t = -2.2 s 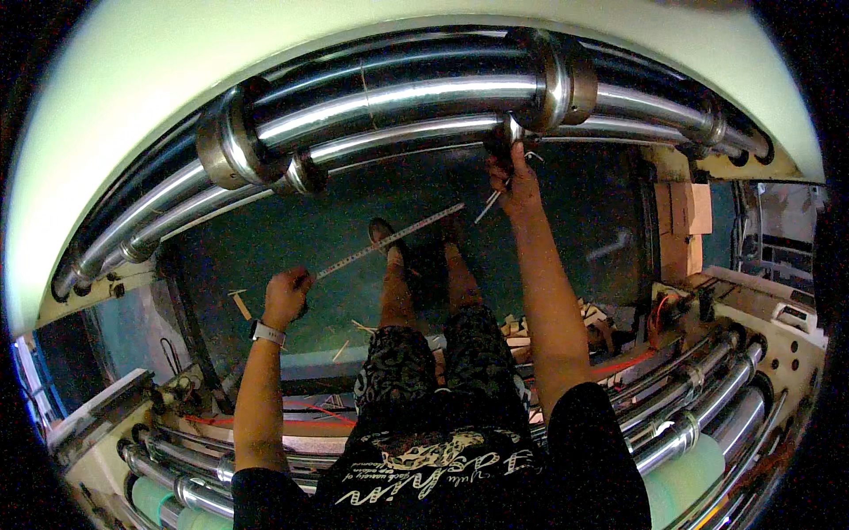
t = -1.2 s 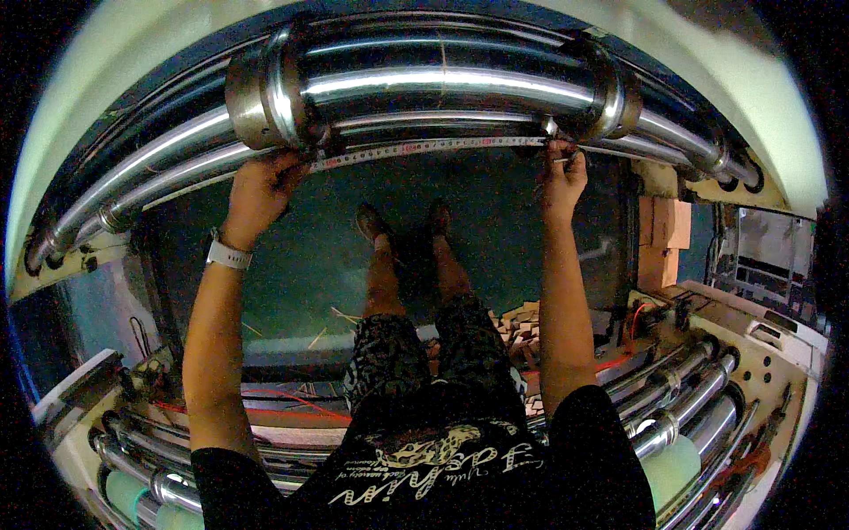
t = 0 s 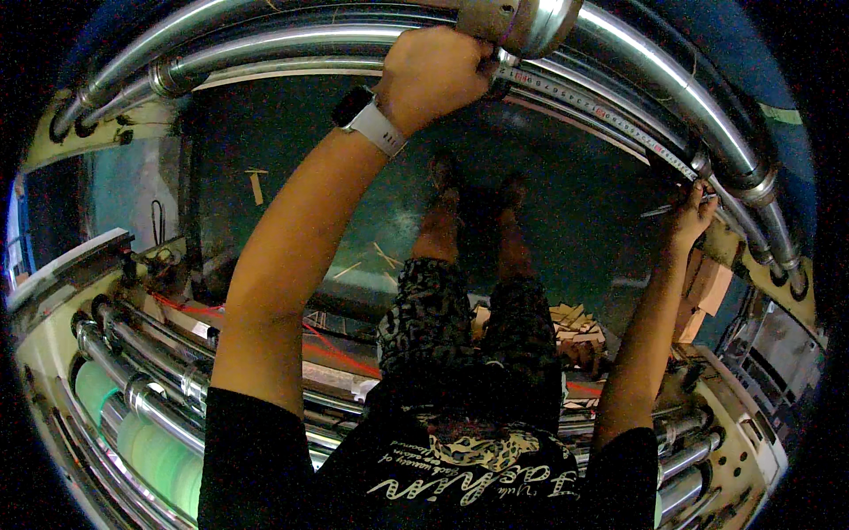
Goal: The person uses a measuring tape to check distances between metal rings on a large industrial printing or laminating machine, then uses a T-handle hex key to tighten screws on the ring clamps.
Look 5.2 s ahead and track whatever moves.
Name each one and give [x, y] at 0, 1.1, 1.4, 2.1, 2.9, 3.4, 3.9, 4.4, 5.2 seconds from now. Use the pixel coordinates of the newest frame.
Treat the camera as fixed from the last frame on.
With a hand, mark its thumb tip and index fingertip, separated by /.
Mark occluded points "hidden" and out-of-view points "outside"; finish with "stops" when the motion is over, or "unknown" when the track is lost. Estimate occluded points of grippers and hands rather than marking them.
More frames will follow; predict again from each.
green tape measure: [590, 106] [588, 115] [588, 114] [589, 114] [597, 113] [598, 108] [527, 177] [477, 225] [481, 233]
metal hex key: [663, 209] [622, 196] [621, 195] [688, 190] [664, 214] [663, 213] [676, 251] [690, 189] [675, 192]
left hand: [482, 69]/[474, 63] [470, 69]/[450, 59] [473, 68]/[451, 60] [467, 70]/[448, 64] [478, 72]/[475, 66] [478, 73]/[480, 56] [429, 157]/[422, 151] [398, 226]/[391, 224] [410, 233]/[401, 229]
right hand: [699, 181]/[699, 182] [675, 178]/[655, 165] [678, 180]/[656, 163] [689, 178]/[688, 183] [698, 181]/[699, 181] [700, 181]/[701, 176] [681, 221]/[675, 221] [693, 199]/[696, 195] [686, 197]/[677, 193]

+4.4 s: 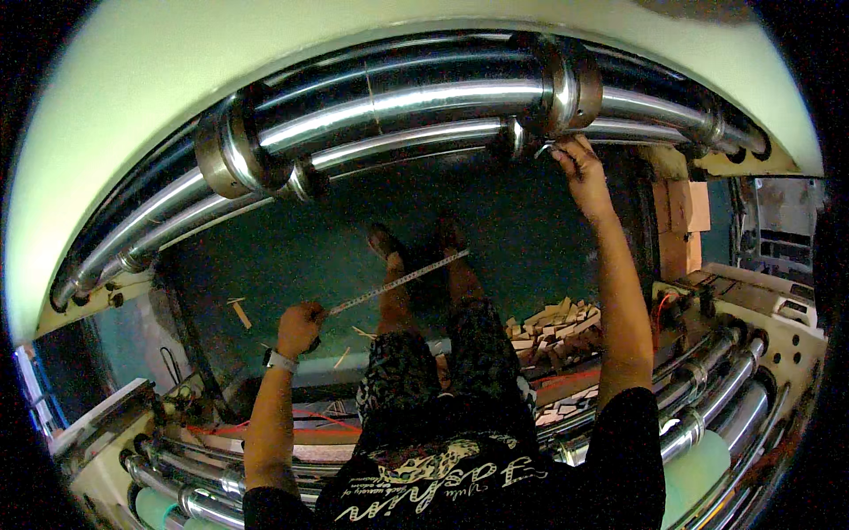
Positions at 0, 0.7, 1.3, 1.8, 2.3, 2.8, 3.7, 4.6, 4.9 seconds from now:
green tape measure: [387, 286] [400, 289] [401, 283] [395, 295] [393, 277] [419, 296] [403, 309] [424, 352] [414, 387]
metal hex key: [547, 148] [544, 158] [555, 151] [538, 159] hidden hidden hidden [285, 443] [276, 458]
left hand: [323, 314]/[320, 314] [340, 315]/[334, 314] [341, 317]/[336, 319] [337, 322]/[332, 318] [350, 270]/[346, 263] [394, 253]/[385, 248] [391, 267]/[384, 263] [457, 310]/[456, 302] [462, 355]/[464, 346]
right hand: [556, 154]/[557, 148] [556, 155]/[550, 157] [551, 154]/[543, 169] [527, 160]/[523, 174] [517, 157]/[508, 149] [482, 402]/[479, 403] [376, 430]/[371, 432] [283, 449]/[285, 443] [271, 463]/[277, 458]

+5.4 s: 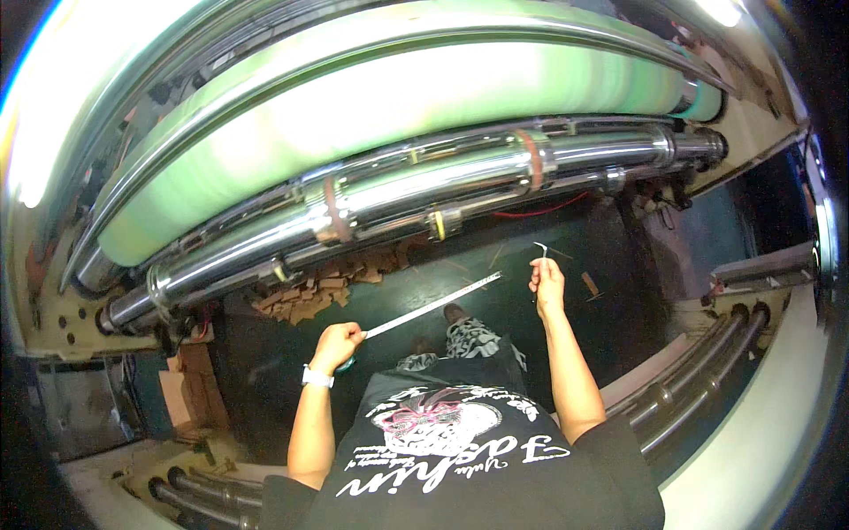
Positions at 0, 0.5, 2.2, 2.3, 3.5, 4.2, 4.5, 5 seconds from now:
green tape measure: [418, 313] [402, 313] [465, 368] [466, 366] hidden hidden hidden hidden
metal hex key: [543, 257] [542, 200] [525, 202] [526, 202] [474, 182] [460, 174] [460, 180] [462, 188]
large steel ring with red band: [535, 159] [535, 159] [535, 159] [535, 159] [448, 176] [438, 177] stops
left hand: [364, 335]/[357, 340] [359, 339]/[352, 353] [457, 321]/[455, 336] [458, 319]/[455, 334] [446, 214]/[423, 175] [434, 205]/[416, 150] stops
right hand: [543, 259]/[534, 265] [542, 207]/[532, 209] [535, 207]/[533, 202] [534, 207]/[533, 202] [476, 193]/[495, 182] [463, 181]/[478, 173] [465, 182]/[480, 175] [466, 186]/[479, 182]

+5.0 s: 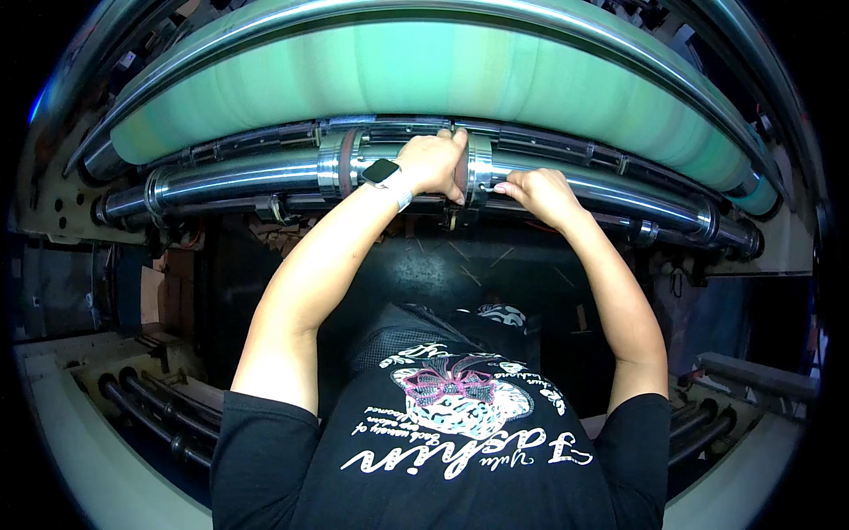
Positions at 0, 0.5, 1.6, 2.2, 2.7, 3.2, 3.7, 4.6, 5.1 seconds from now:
green tape measure: hidden hidden [420, 313] [444, 314] [425, 306] [434, 298] [449, 294] [461, 321] [487, 336]
metal hex key: [495, 188] [495, 190] [627, 269] [623, 255] [623, 247] [622, 249] [612, 254] [623, 256] [523, 302]
left hand: [454, 196]/[458, 132] [455, 197]/[457, 130] [461, 304]/[449, 282] [476, 305]/[468, 281] [457, 301]/[448, 278] [465, 296]/[454, 277] [479, 288]/[467, 268] [503, 301]/[483, 282] [532, 322]/[521, 272]
right hand: [499, 189]/[515, 189] [499, 191]/[513, 193] [621, 266]/[618, 266] [627, 256]/[624, 257] [624, 247]/[621, 249] [622, 251]/[618, 250] [606, 250]/[602, 250] [617, 256]/[609, 258] [515, 312]/[515, 308]

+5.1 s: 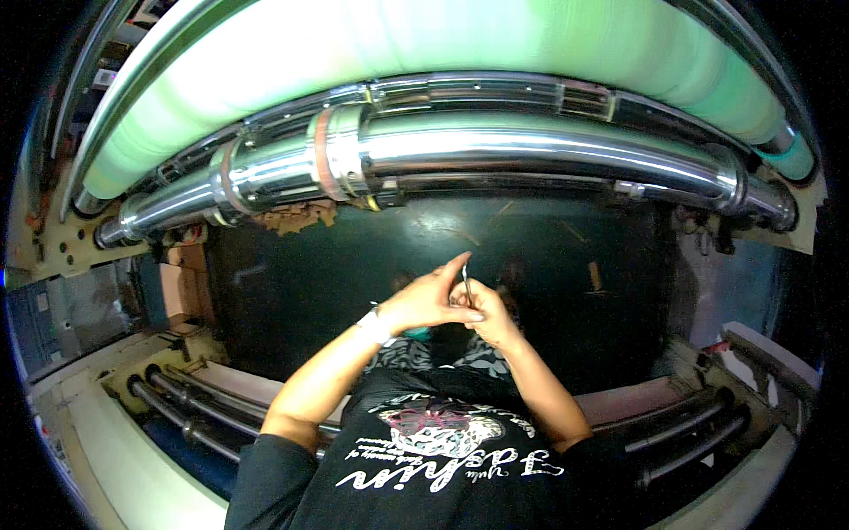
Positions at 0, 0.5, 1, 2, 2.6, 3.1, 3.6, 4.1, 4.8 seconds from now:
green tape measure: [419, 331] [473, 209] [480, 177] [480, 170] [480, 171] [477, 171] [476, 172] [476, 171] [450, 184]
metal hex key: [467, 288] [655, 197] [645, 208] [626, 211] [625, 208] [638, 216] [642, 205] [637, 210] [635, 236]
small silver clamp collar: [626, 192] [626, 192] [626, 192] [629, 176] [625, 176] [620, 177] [616, 176] [611, 177] [606, 175]
left hand: [472, 315]/[463, 252] [363, 229]/[358, 227] [366, 189]/[358, 191] [368, 188]/[364, 180] [372, 189]/[367, 178] [372, 190]/[366, 177] [373, 190]/[367, 177] [375, 189]/[368, 177] [373, 190]/[362, 180]
right hand: [457, 301]/[457, 296] [652, 195]/[651, 199] [652, 188]/[649, 193] [645, 190]/[622, 191] [648, 187]/[624, 188] [655, 188]/[642, 192] [652, 181]/[652, 188] [657, 183]/[647, 188] [652, 214]/[639, 219]

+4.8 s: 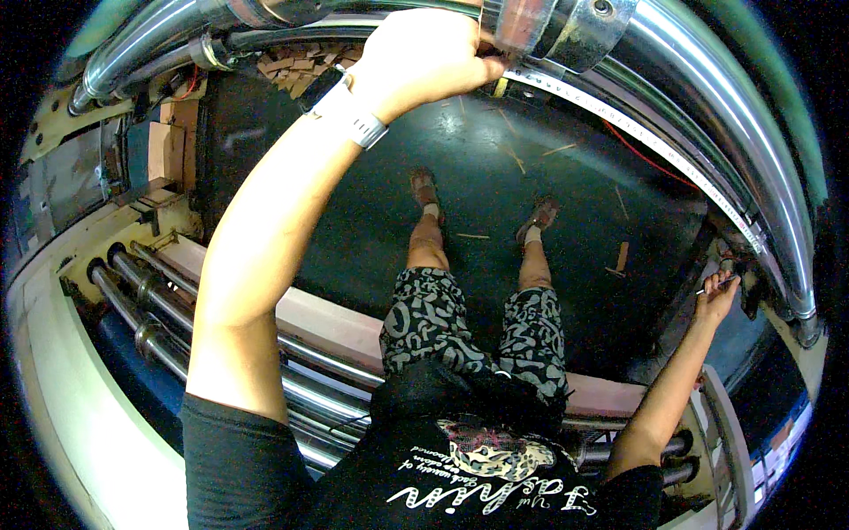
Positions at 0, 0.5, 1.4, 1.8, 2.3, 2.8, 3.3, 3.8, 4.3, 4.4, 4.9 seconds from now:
green tape measure: [629, 129] [626, 125] [562, 233] [712, 202] [645, 174] [626, 121] [629, 119] [639, 128] [552, 237] [501, 244] [413, 227]
metal hex key: [714, 286] [707, 288] [736, 233] [749, 248] [742, 254] [741, 263] [728, 268] [718, 282] [745, 254] [742, 246] [730, 234]
left hand: [498, 71]/[476, 49] [485, 75]/[460, 59] [496, 203]/[469, 198] [678, 171]/[651, 156] [571, 140]/[546, 128] [506, 64]/[464, 34] [495, 69]/[460, 52] [492, 64]/[460, 39] [459, 207]/[421, 191] [449, 219]/[413, 203] [476, 217]/[440, 200]
right hand: [739, 276]/[725, 273] [732, 279]/[721, 269] [740, 248]/[738, 243] [747, 243]/[746, 238] [754, 243]/[752, 244] [758, 251]/[756, 257] [758, 258]/[746, 254] [747, 270]/[734, 267] [746, 270]/[746, 262] [745, 259]/[745, 251] [736, 247]/[744, 249]

